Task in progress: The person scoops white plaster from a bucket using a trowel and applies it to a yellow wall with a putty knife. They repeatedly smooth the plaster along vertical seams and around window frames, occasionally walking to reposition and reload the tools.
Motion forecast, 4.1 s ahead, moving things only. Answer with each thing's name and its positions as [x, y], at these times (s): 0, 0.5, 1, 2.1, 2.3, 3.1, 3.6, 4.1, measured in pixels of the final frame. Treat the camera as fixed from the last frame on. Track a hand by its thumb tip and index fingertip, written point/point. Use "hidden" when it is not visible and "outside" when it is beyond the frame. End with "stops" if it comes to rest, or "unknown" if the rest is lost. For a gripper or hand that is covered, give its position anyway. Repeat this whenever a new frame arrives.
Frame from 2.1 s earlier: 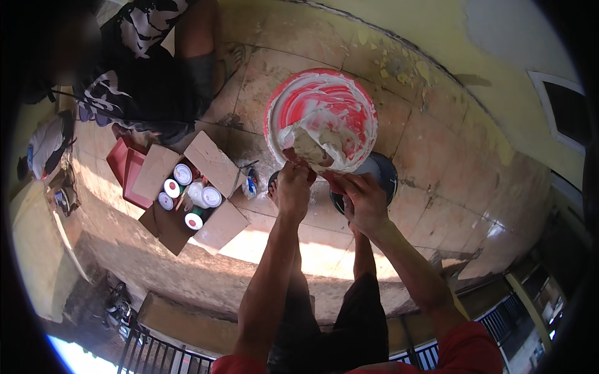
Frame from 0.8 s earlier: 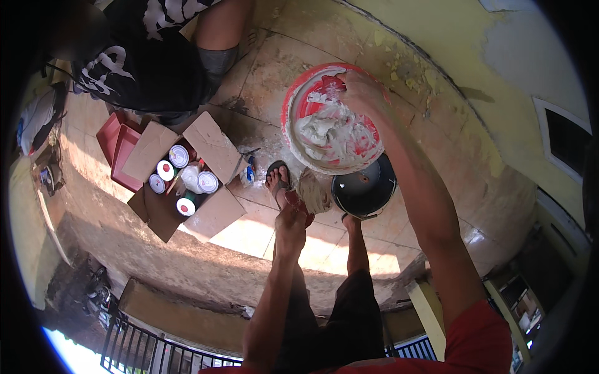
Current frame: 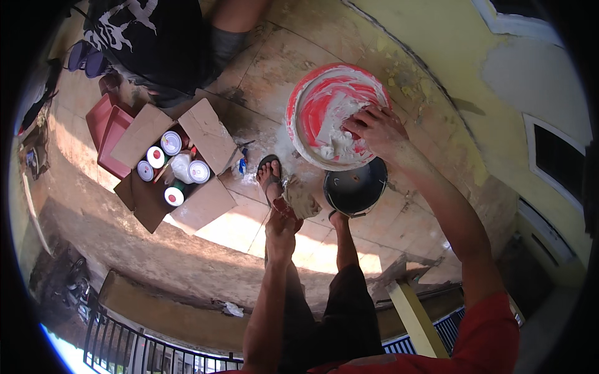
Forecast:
red plastic putty scraper: [354, 123] [354, 124] [355, 143] [355, 125] [343, 132] [350, 125] [356, 110] [346, 140]
right hand: [363, 134]/[349, 124] [358, 145]/[352, 123] [353, 151]/[351, 137] [357, 133]/[358, 122] [351, 142]/[352, 132] [354, 144]/[350, 130] [366, 120]/[363, 100] [349, 154]/[344, 140]

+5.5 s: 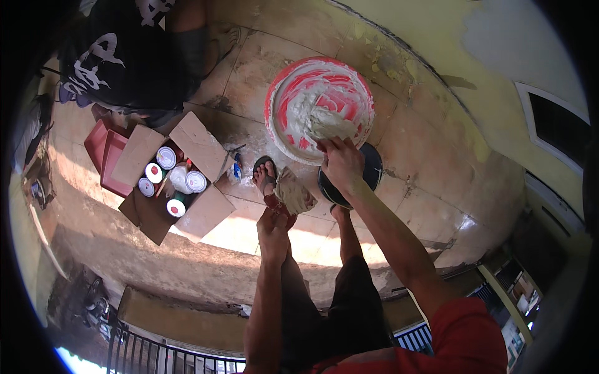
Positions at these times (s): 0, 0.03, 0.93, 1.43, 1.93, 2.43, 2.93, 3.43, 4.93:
red-handled putty knife with plaster-coated blade: [289, 198] [288, 196] [276, 173] [273, 166] [271, 169] [271, 167] [267, 141] [291, 113] [296, 137]
red plastic putty scraper: [330, 132] [330, 133] [318, 106] [313, 100] [313, 101] [325, 105] [371, 108] [354, 130] [365, 138]
left hand: [284, 214]/[286, 202] [284, 213]/[286, 202] [266, 189]/[264, 173] [264, 180]/[262, 164] [262, 186]/[257, 169] [262, 184]/[261, 169] [255, 154]/[256, 144] [286, 123]/[286, 104] [277, 148]/[285, 136]
right hand: [327, 158]/[321, 143] [327, 159]/[321, 144] [304, 123]/[304, 114] [294, 116]/[294, 108] [301, 117]/[300, 110] [324, 125]/[321, 113] [372, 113]/[380, 104] [358, 132]/[365, 127] [372, 151]/[371, 138]

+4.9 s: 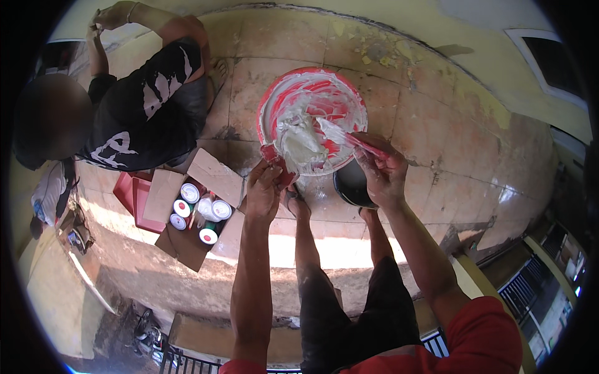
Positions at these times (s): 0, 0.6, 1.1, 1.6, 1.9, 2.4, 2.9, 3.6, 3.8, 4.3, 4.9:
red-handled putty knife with plaster-coated blade: [292, 153] [290, 145] [294, 151] [306, 157] [296, 157] [297, 157] [292, 163] [514, 290] [519, 295] [541, 288] [568, 235]
red plastic putty scraper: [348, 139] [344, 136] [344, 147] [354, 163] [348, 151] [358, 161] [375, 196] [504, 331] [501, 337] [518, 322] [546, 278]
left hand: [277, 167]/[282, 155] [272, 158]/[279, 144] [276, 162]/[284, 148] [286, 169]/[295, 149] [275, 169]/[283, 149] [277, 166]/[285, 148] [273, 181]/[279, 157] [510, 312]/[518, 283] [514, 306]/[523, 294] [538, 292]/[544, 285] [568, 236]/[569, 231]
right hand: [359, 149]/[355, 138] [345, 132]/[337, 122] [359, 169]/[352, 150] [358, 195]/[357, 183] [361, 169]/[353, 150] [367, 174]/[358, 152] [383, 219]/[379, 204] [497, 339]/[507, 324] [497, 343]/[504, 331] [515, 329]/[519, 319] [544, 286]/[544, 279]

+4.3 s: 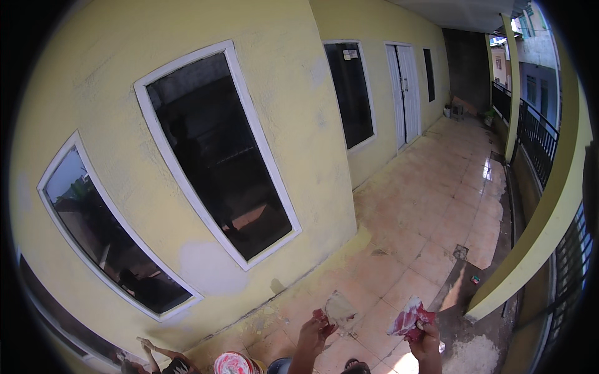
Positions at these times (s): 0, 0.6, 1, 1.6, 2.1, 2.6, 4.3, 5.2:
red-handled putty knife with plaster-coated blade: [335, 313] [377, 220] [396, 181] [402, 148] [410, 126] [408, 114] [432, 94] [446, 87]
red plastic putty scraper: [411, 321] [441, 227] [449, 178] [437, 138] [440, 131] [429, 108] [445, 93] [461, 89]
left hand: [325, 322]/[323, 315] [370, 226]/[369, 223] [393, 185]/[391, 184] [402, 151]/[400, 150] [409, 127]/[408, 127] [406, 114]/[405, 114] [430, 94]/[430, 94] [445, 87]/[445, 87]
right hand: [423, 323]/[418, 313] [450, 226]/[447, 224] [452, 174]/[449, 173] [442, 136]/[440, 137] [444, 130]/[443, 131] [431, 106]/[430, 107] [447, 93]/[446, 93] [462, 89]/[462, 90]

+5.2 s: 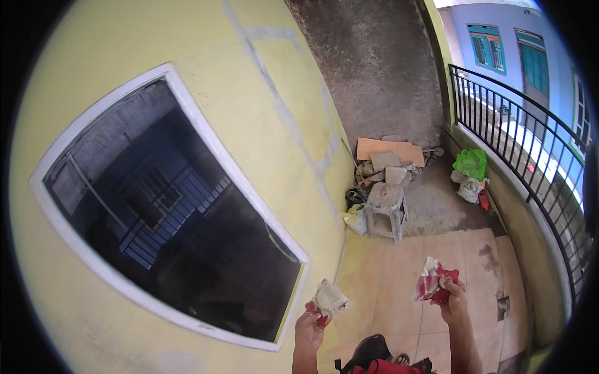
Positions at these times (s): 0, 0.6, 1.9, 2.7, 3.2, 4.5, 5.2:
red-handled putty knife with plaster-coated blade: [326, 303] [342, 189] [320, 123] [296, 70] [296, 64] [294, 72] [281, 71]
red plastic putty scraper: [435, 282] [421, 184] [338, 108] [305, 52] [296, 56] [302, 58] [284, 51]
left hand: [321, 316]/[316, 309] [339, 198]/[336, 196] [320, 125]/[319, 127] [294, 68]/[293, 74] [292, 64]/[293, 66] [292, 73]/[292, 75] [288, 69]/[282, 72]
right hand: [444, 284]/[441, 279] [428, 184]/[426, 184] [341, 103]/[339, 106] [310, 50]/[304, 51] [296, 54]/[294, 57] [301, 53]/[296, 59] [288, 47]/[282, 52]

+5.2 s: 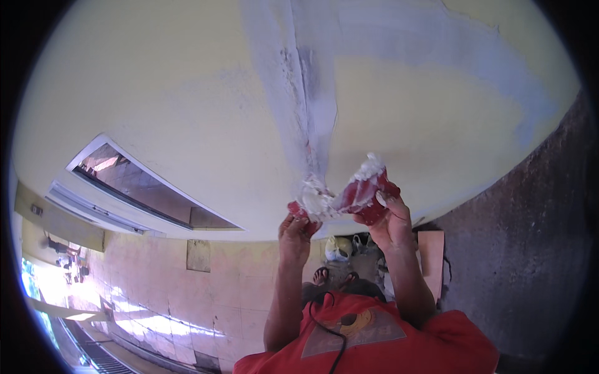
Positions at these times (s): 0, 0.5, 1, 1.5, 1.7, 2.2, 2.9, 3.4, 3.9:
red-handled putty knife with plaster-coated blade: [313, 203] [249, 202] [239, 171] [238, 172] [238, 176] [242, 202] [246, 225] [238, 216] [237, 212]
red plastic putty scraper: [365, 191] [303, 193] [297, 178] [279, 101] [298, 132] [321, 227] [315, 220] [302, 190] [302, 149]
left hand: [304, 222]/[304, 209] [243, 216]/[239, 205] [235, 182]/[232, 174] [232, 185]/[230, 177] [233, 187]/[230, 177] [235, 215]/[231, 203] [242, 239]/[238, 229] [235, 234]/[230, 220] [232, 231]/[227, 218]
right hand: [385, 193]/[376, 178] [305, 199]/[313, 191] [299, 176]/[302, 168] [289, 96]/[291, 91] [309, 138]/[311, 124] [322, 231]/[326, 222] [315, 221]/[317, 214] [299, 189]/[306, 183] [307, 156]/[307, 149]

